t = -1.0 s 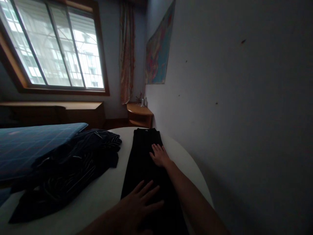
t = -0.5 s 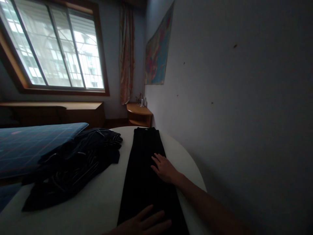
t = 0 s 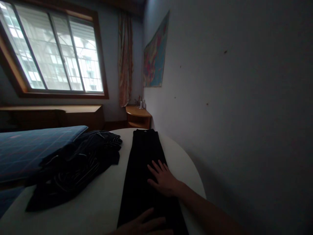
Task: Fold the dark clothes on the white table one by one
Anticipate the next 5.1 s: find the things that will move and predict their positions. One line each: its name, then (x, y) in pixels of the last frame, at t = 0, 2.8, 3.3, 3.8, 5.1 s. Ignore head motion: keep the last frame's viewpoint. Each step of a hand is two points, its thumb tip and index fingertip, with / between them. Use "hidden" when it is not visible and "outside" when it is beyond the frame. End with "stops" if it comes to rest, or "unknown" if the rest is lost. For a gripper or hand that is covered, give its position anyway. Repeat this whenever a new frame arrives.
black trousers: (147, 176) (150, 179) (150, 179) (149, 182) (147, 161)
left hand: outside outside outside outside (134, 159)/(136, 149)

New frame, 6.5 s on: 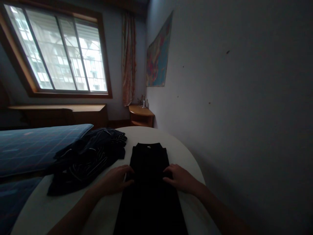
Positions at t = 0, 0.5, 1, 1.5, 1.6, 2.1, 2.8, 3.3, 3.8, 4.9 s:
black trousers: (150, 186) (149, 186) (150, 178) (150, 171) stops
left hand: (132, 181)/(133, 176) (129, 185)/(131, 181) (136, 155)/(138, 155) (137, 140)/(139, 139) (137, 144)/(138, 141) (135, 145)/(134, 139) (139, 165)/(136, 157) (137, 170)/(141, 162) (142, 171)/(143, 160) (143, 151)/(141, 144)
right hand: (164, 178)/(164, 173) (165, 183)/(165, 178) (165, 154)/(162, 153) (160, 140)/(159, 136) (160, 142)/(159, 138) (160, 143)/(161, 137) (150, 159)/(155, 150) (143, 193)/(142, 172) (138, 156)/(137, 149) (154, 147)/(155, 142)

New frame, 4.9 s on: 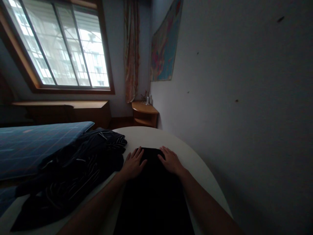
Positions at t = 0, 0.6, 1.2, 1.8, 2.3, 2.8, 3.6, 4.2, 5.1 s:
black trousers: (152, 189) (153, 187) (154, 184) (153, 199) (152, 216) (152, 214) (153, 209) (153, 211) (154, 211)
left hand: (145, 160)/(143, 150) (142, 153)/(141, 145) (139, 152)/(144, 144) (134, 163)/(135, 154) (114, 215)/(125, 208) outside (151, 219)/(154, 187) (125, 181)/(130, 172) (123, 177)/(130, 176)
right hand: (158, 155)/(160, 148) (162, 155)/(165, 150) (166, 151)/(167, 143) (170, 163)/(168, 152) (184, 223)/(169, 214) outside/(172, 231) outside/(145, 218) (179, 196)/(171, 179) (185, 179)/(177, 184)

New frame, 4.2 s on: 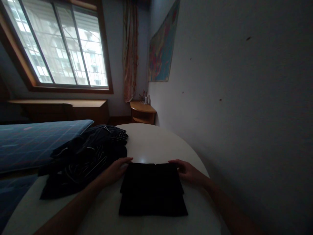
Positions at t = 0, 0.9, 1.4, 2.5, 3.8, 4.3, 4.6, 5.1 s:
black trousers: (153, 187) (153, 186) (152, 185) (152, 185) (152, 185) (152, 185) (152, 183) (170, 142)
left hand: (129, 165)/(132, 159) (127, 162)/(132, 162) (148, 185)/(150, 167) (146, 180)/(146, 166) (146, 181)/(146, 166) (144, 181)/(144, 167) (138, 171)/(139, 163) (135, 176)/(136, 165)
right hand: (173, 174)/(167, 163) (178, 163)/(172, 166) (158, 174)/(160, 162) (152, 189)/(154, 166) (154, 187)/(158, 166) (151, 205)/(147, 181) (155, 210)/(145, 188) (161, 148)/(164, 141)

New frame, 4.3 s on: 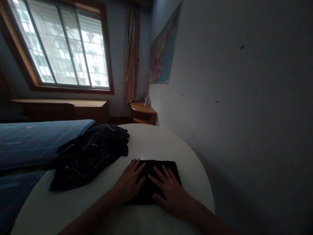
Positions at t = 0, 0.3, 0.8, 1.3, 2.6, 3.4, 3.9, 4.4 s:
black trousers: (152, 181) (153, 179) (170, 141) (173, 139) stops
navy garment with white piping: (84, 142) (84, 142) (84, 142) (84, 142) (84, 142) (82, 143) (87, 143) (121, 149)
left hand: (145, 177)/(145, 164) (139, 168)/(141, 160) (136, 173)/(137, 163) (136, 173)/(137, 163) (133, 162)/(133, 155) (98, 140)/(89, 135) (103, 127)/(103, 126) (144, 157)/(148, 153)
right hand: (152, 198)/(148, 176) (155, 203)/(146, 183) (161, 147)/(164, 141) (162, 140)/(167, 136) (156, 155)/(159, 148) (156, 155)/(156, 149) (156, 156)/(155, 149) (143, 165)/(141, 149)

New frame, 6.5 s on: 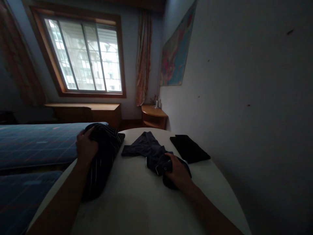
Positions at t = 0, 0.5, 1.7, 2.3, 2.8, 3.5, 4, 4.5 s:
navy garment with white piping: (156, 157) (156, 160) (160, 150) (159, 153) (157, 155) (168, 152) (162, 155) (172, 156)
left hand: (98, 138)/(97, 128) (111, 153)/(107, 144) (142, 138)/(142, 137) (153, 145)/(153, 143) (148, 137)/(149, 138) (157, 154)/(153, 149) (152, 139)/(147, 141) (167, 159)/(165, 151)
right hand: (168, 171)/(165, 155) (164, 174)/(163, 157) (168, 137)/(169, 144) (165, 133)/(167, 131) (161, 139)/(160, 140) (174, 124)/(172, 121) (162, 142)/(161, 133) (174, 127)/(167, 124)

